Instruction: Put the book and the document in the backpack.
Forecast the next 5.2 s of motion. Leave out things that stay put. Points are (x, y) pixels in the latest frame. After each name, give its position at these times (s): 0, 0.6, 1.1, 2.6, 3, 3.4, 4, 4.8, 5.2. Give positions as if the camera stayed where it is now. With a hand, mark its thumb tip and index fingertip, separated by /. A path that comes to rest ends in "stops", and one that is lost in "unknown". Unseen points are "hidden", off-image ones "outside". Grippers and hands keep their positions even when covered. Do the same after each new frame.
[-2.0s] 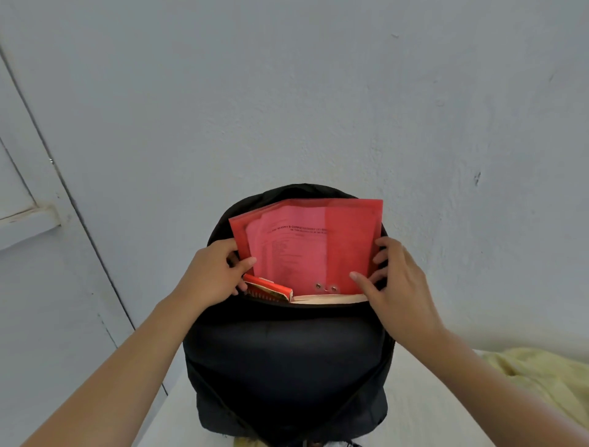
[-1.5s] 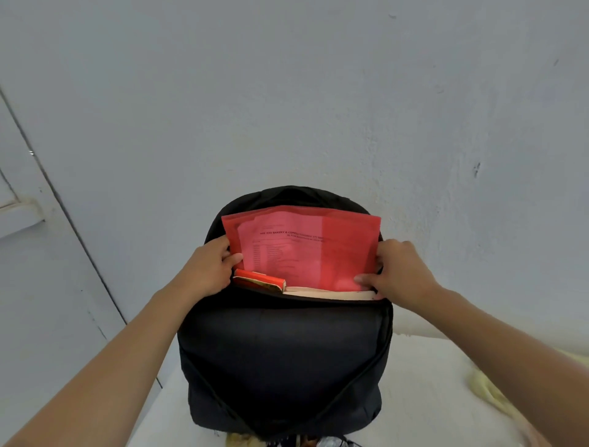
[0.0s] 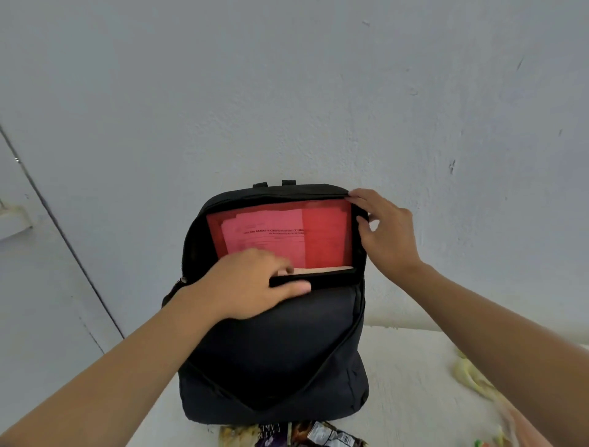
black backpack: (274, 313) (273, 320) (269, 306) (266, 292) stops
green and white book: hidden outside outside outside outside outside outside outside (453, 346)
peach plastic pouch: (525, 426) (525, 426) (525, 426) outside outside stops
left hand: (309, 282)/(295, 271) (296, 287)/(302, 270) (314, 301)/(302, 276) outside/(551, 439) outside outside outside outside/(544, 316) (273, 262)/(289, 266)
right hand: (363, 217)/(350, 189) (375, 250)/(345, 232) (358, 281)/(342, 268) outside outside outside outside outside/(582, 350) (431, 330)/(442, 294)

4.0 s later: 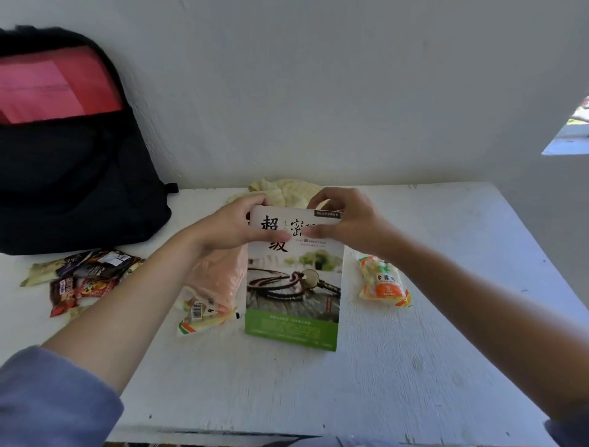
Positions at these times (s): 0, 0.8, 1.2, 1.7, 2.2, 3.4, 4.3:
black backpack: (69, 157) (69, 157) (69, 157) (82, 175) (49, 180) (41, 181) (50, 179)
green and white book: (294, 278) (162, 173) (34, 138) outside outside outside (8, 105)
left hand: (289, 240)/(271, 223) (119, 115)/(106, 109) outside (65, 151)/(75, 119) (49, 150)/(41, 137) (36, 156)/(38, 135) (44, 153)/(50, 135)
right hand: (301, 234)/(311, 214) (181, 173)/(188, 148) (79, 144)/(92, 115) (36, 48)/(51, 19) outside (9, 84)/(27, 59) (40, 98)/(29, 63)

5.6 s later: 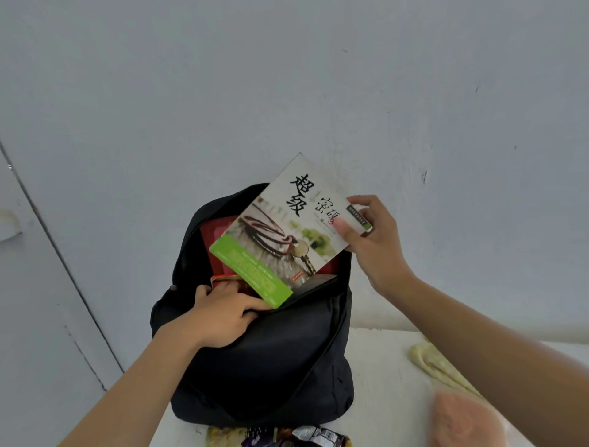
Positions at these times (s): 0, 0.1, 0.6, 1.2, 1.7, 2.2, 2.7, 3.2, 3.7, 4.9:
black backpack: (262, 327) (261, 327) (261, 325) (260, 321) (261, 320) (263, 321) (263, 316) (261, 317) (264, 315) (272, 295)
green and white book: (290, 230) (295, 230) (302, 244) (299, 267) (292, 264) (289, 266) (287, 271) (282, 279) (285, 276) hidden
left hand: (261, 306)/(279, 299) (258, 305)/(276, 300) (255, 311)/(250, 301) (255, 303)/(247, 303) (261, 306)/(263, 303) (249, 311)/(236, 311) (251, 305)/(239, 306) (251, 305)/(240, 306) (274, 292)/(279, 264) (268, 261)/(269, 259)
right hand: (336, 218)/(346, 203) (340, 217)/(350, 203) (330, 216)/(322, 195) (322, 268)/(309, 246) (295, 262)/(316, 248) (292, 252)/(277, 234) (299, 265)/(286, 248) (289, 293)/(293, 269) (291, 281)/(306, 278) (336, 259)/(341, 262)

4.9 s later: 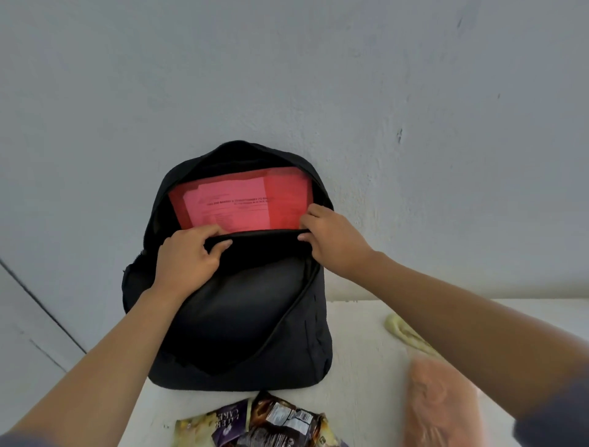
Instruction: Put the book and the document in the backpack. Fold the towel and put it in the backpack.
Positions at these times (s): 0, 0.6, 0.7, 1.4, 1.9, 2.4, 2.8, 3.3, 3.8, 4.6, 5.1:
black backpack: (237, 277) (224, 267) stops
yellow striped towel: (411, 334) (411, 334) (411, 334) outside outside outside outside outside outside outside outside
peach plastic pouch: (444, 404) (444, 404) (444, 404) (429, 446) outside stops
left hand: (229, 240)/(230, 238) (370, 297)/(377, 295) (419, 337)/(424, 339) (428, 412)/(443, 383) outside/(585, 316) outside outside outside/(558, 267) outside (515, 203)/(520, 212) (445, 265)/(456, 264)
right hand: (305, 233)/(311, 236) (419, 298)/(412, 300) (444, 333)/(436, 326) (551, 394)/(533, 384) outside outside outside outside outside outside outside/(582, 262)

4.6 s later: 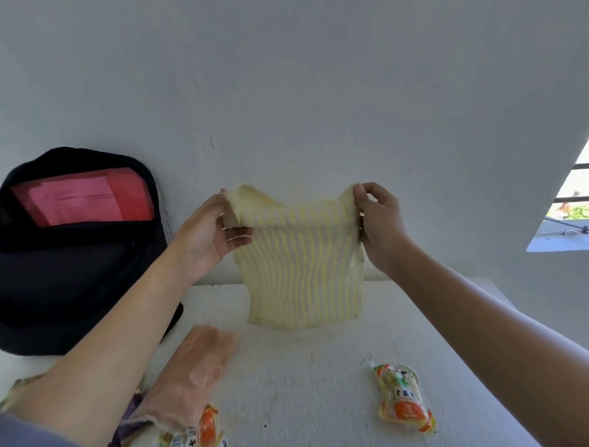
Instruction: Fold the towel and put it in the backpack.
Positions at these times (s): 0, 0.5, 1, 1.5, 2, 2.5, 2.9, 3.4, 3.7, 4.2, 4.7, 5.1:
yellow striped towel: (298, 258) (316, 282) (282, 213) (294, 348) (308, 362) (305, 342) (304, 335) (306, 332) (306, 331) (312, 333) (316, 313) (317, 264)
left hand: (234, 194)/(247, 201) (229, 246)/(237, 245) (205, 172)/(216, 176) (240, 374)/(241, 381) (260, 371)/(251, 384) (246, 317)/(246, 299) (253, 307)/(260, 305) (261, 293)/(261, 296) (261, 294)/(264, 291) (296, 295)/(297, 274) (316, 246)/(312, 251) (265, 216)/(265, 219)
right hand: (355, 186)/(348, 196) (331, 241)/(327, 242) (353, 186)/(355, 182) (343, 362)/(353, 373) (371, 363)/(366, 358) (358, 305)/(353, 308) (351, 295)/(346, 288) (356, 290)/(350, 287) (351, 290)/(344, 284) (340, 281)/(336, 279) (326, 277)/(330, 280) (352, 242)/(355, 256)

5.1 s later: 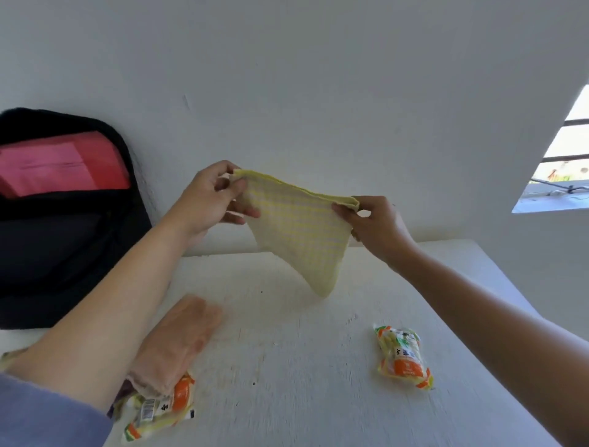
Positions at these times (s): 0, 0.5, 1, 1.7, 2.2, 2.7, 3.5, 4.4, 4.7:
yellow striped towel: (299, 226) (284, 238) (296, 319) (297, 309) (293, 302) (293, 309) (295, 349) (292, 342) (288, 341)
left hand: (244, 179)/(244, 181) (237, 233)/(242, 232) (258, 349)/(259, 354) (257, 287)/(254, 289) (270, 285)/(266, 274) (286, 315)/(282, 287) (288, 353)/(286, 325) (271, 380)/(276, 356) (263, 399)/(269, 368)
right hand: (336, 203)/(340, 218) (329, 235)/(322, 230) (342, 347)/(342, 351) (335, 279)/(334, 288) (326, 281)/(327, 263) (306, 315)/(302, 290) (306, 354)/(312, 326) (300, 391)/(309, 372) (310, 403)/(305, 376)

